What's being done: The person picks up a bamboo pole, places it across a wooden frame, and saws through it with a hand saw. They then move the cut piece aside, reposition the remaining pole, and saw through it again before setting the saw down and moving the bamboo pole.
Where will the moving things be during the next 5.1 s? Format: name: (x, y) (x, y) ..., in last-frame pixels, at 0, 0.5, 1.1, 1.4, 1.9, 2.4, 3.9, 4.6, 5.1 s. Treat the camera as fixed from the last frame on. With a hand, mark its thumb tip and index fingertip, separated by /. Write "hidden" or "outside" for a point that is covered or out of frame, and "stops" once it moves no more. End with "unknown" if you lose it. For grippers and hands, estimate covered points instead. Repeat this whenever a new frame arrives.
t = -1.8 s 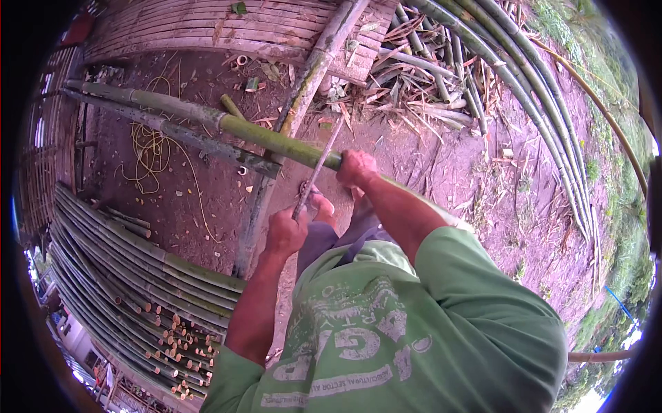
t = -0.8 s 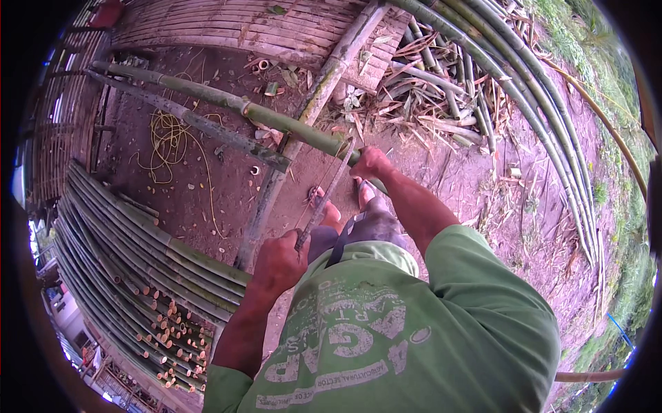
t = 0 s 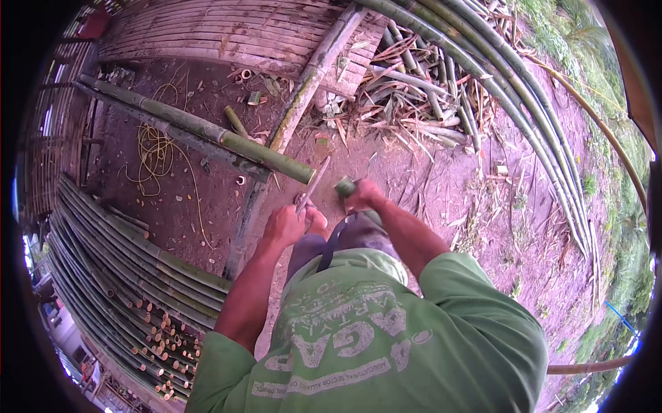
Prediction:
bow saw with orange blade: (313, 184) (320, 223) (313, 238) (234, 263) (243, 317) (253, 335) (259, 356) (260, 246) (263, 196)
green bamboo pole: (202, 128) (202, 128) (202, 128) (154, 126) (124, 230) (147, 209) (163, 367) hidden hidden
pale green bamboo offcut: (349, 189) (558, 131) hidden hidden hidden hidden hidden hidden hidden
mottled dark green bamboo pole: (486, 83) (486, 83) (486, 83) (486, 83) (486, 83) (486, 83) (486, 83) (486, 83) (384, 2)
left hand: (303, 213)/(296, 217) (297, 260)/(284, 262) (301, 303)/(296, 311) (270, 316)/(276, 320) (285, 352)/(288, 348) (287, 366)/(291, 362) (298, 377)/(309, 377) (276, 282)/(282, 288) (270, 230)/(280, 246)
right hand: (349, 208)/(354, 195) (505, 79)/(503, 73) (392, 117)/(395, 103) (295, 182)/(302, 158) (260, 278)/(264, 260) (309, 254)/(308, 231) (329, 267)/(320, 252) (469, 97)/(482, 79) (468, 78)/(470, 59)

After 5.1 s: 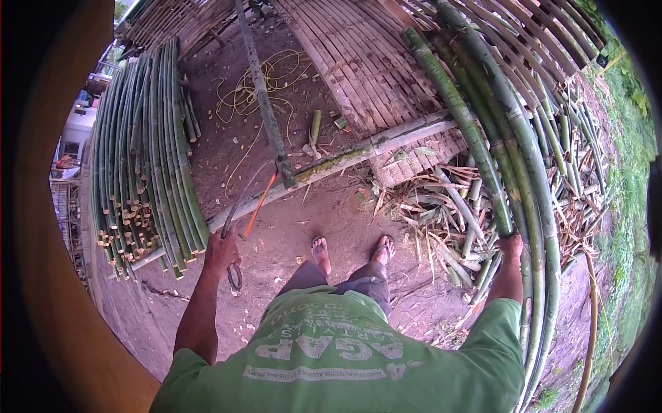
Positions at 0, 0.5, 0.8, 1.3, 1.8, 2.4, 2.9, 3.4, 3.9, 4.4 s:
bow saw with orange blade: (248, 206) (249, 199) (242, 191) (225, 175) (227, 168) (240, 162) (229, 158) (225, 128) (209, 106) (251, 114)
mottled dark green bamboo pole: (468, 129) (367, 168) (319, 129) (268, 49) (281, 76) (283, 90) (265, 77) (266, 94) (267, 67) (268, 69)
left hand: (233, 228)/(231, 242) (237, 229)/(242, 241) (231, 222)/(235, 232) (211, 212)/(213, 219) (216, 197)/(216, 210) (230, 187)/(231, 202) (219, 186)/(220, 203) (222, 166)/(217, 175) (207, 138)/(204, 147) (234, 161)/(229, 163)
right hand: (496, 245)/(514, 230) (420, 286)/(435, 273) (372, 249)/(392, 237) (245, 40)/(249, 21) (394, 293)/(424, 272) (396, 290)/(407, 281) (362, 248)/(380, 231) (379, 281)/(395, 270) (356, 245)/(373, 225) (346, 253)/(366, 237)

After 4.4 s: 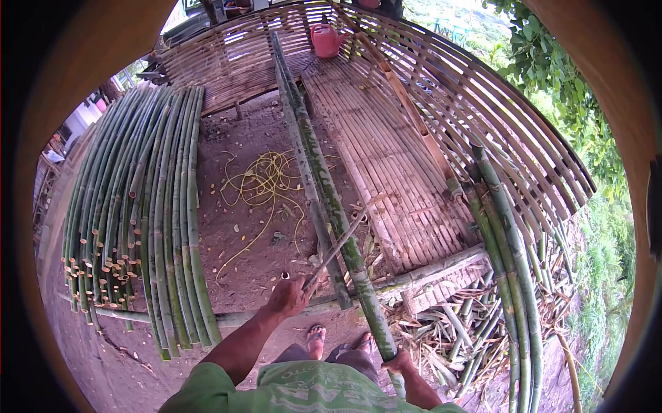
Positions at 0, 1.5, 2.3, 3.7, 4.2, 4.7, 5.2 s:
bow saw with orange blade: (338, 246) (317, 277) (351, 301) (367, 301) (345, 314) (332, 353) (342, 369)
mottled dark green bamboo pole: (326, 186) (325, 187) (334, 207) (338, 214) (336, 217) (334, 241) (336, 250)
left hand: (313, 288)/(303, 287) (285, 314)/(278, 313) (310, 317)/(303, 318) (334, 314)/(325, 317) (305, 331)/(295, 333) (287, 370)/(279, 368) (303, 390)/(295, 388)
right hand: (381, 367)/(394, 353) (367, 323)/(381, 314) (365, 320)/(376, 315) (366, 321)/(373, 316) (366, 324)/(375, 320) (357, 354)/(366, 348) (357, 362)/(364, 354)

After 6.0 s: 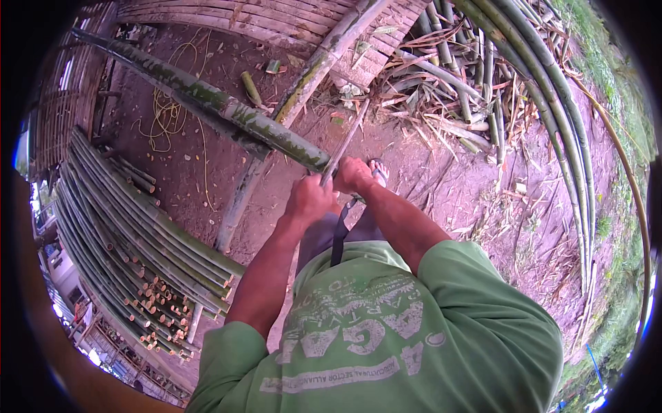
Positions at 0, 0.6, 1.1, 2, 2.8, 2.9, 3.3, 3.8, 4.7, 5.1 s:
bow saw with orange blade: (345, 141) (340, 162) (336, 168) (337, 178) (339, 163) (339, 166) (320, 213) (354, 148) (312, 217) (317, 213)
mottled dark green bamboo pole: (212, 100) (213, 106) (213, 109) (213, 108) (203, 111) (201, 108) (204, 111) (207, 105) (210, 113) (212, 111)
left hand: (327, 183)/(319, 187) (316, 208)/(308, 212) (317, 218)/(312, 220) (317, 233)/(309, 231) (318, 210)/(314, 205) (313, 212)/(311, 206) (301, 265)/(292, 262) (327, 192)/(318, 186) (295, 265)/(288, 259) (300, 265)/(292, 257)

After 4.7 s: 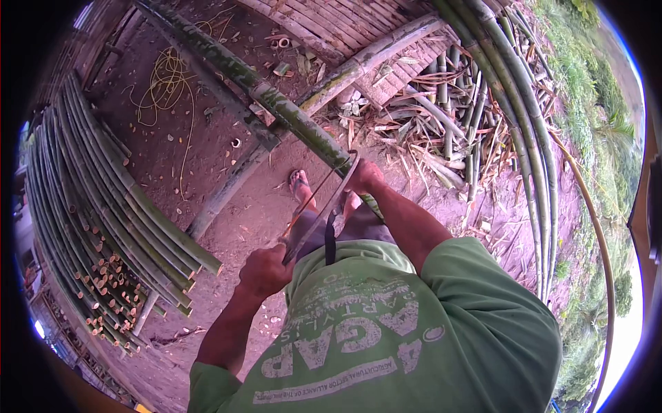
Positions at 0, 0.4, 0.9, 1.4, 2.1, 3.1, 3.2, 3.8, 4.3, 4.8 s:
bow saw with orange blade: (322, 208) (328, 204) (346, 185) (359, 165) (327, 194) (292, 249) (285, 253) (266, 291) (246, 288) (255, 299)
mottled dark green bamboo pole: (248, 81) (251, 79) (247, 87) (260, 79) (247, 67) (202, 77) (197, 72) (165, 111) (133, 115) (128, 168)
long green bamboo pole section: hidden hidden hidden hidden (385, 163) (336, 143) stops
left hand: (296, 254)/(287, 248) (302, 254)/(292, 246) (324, 227)/(313, 225) (337, 198)/(328, 198) (302, 242)/(290, 244) (277, 274)/(271, 271) (272, 284)/(266, 283) (269, 323)/(265, 329) (249, 319)/(247, 321) (260, 324)/(260, 324)
right hand: (347, 187)/(354, 175) (348, 181)/(353, 170) (347, 190)/(351, 178) (351, 187)/(358, 174) (377, 166)/(386, 152) (301, 181)/(310, 151) (300, 179)/(310, 151) (269, 237)/(279, 207) (285, 224)/(291, 194) (294, 210)/(291, 180)

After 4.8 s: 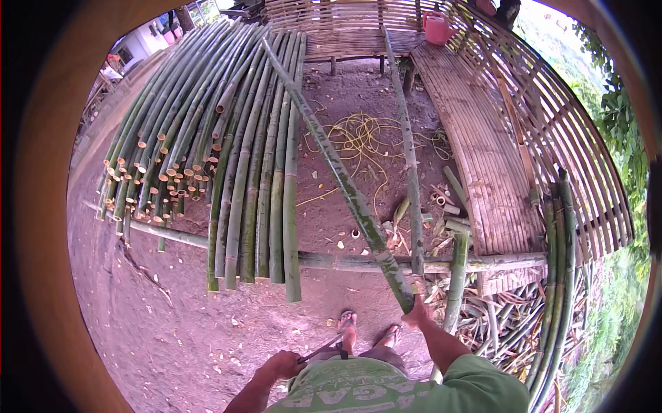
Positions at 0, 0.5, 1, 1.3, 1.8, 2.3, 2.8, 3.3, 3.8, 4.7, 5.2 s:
bow saw with orange blade: (323, 347) (328, 353) (341, 345) (362, 342) (379, 345) (402, 285) (397, 256) (392, 246) (412, 237) (431, 255) (443, 252)
mottled dark green bamboo pole: (341, 176) (246, 149) stops
long green bamboo pole section: (455, 289) (455, 289) (455, 289) (452, 307) (462, 251) (441, 243) (458, 182) (450, 122) (463, 167) (461, 183) (463, 205)
left hand: (308, 366)/(298, 365) (318, 372)/(310, 370) (328, 363)/(316, 362) (348, 361)/(332, 361) (358, 370)/(342, 372) (384, 320)/(370, 327) (379, 285)/(367, 288) (378, 265)/(365, 268) (402, 246)/(388, 246) (420, 272)/(408, 269) (433, 264)/(420, 261)
right hand: (404, 317)/(415, 299) (251, 311)/(245, 277) (435, 363)/(461, 349) (431, 369)/(443, 362) (484, 283)/(502, 273) (423, 358)/(427, 352) (454, 264)/(464, 260) (450, 192)/(470, 178) (469, 323)/(478, 320) (450, 309)/(461, 303) (454, 296)/(469, 285)

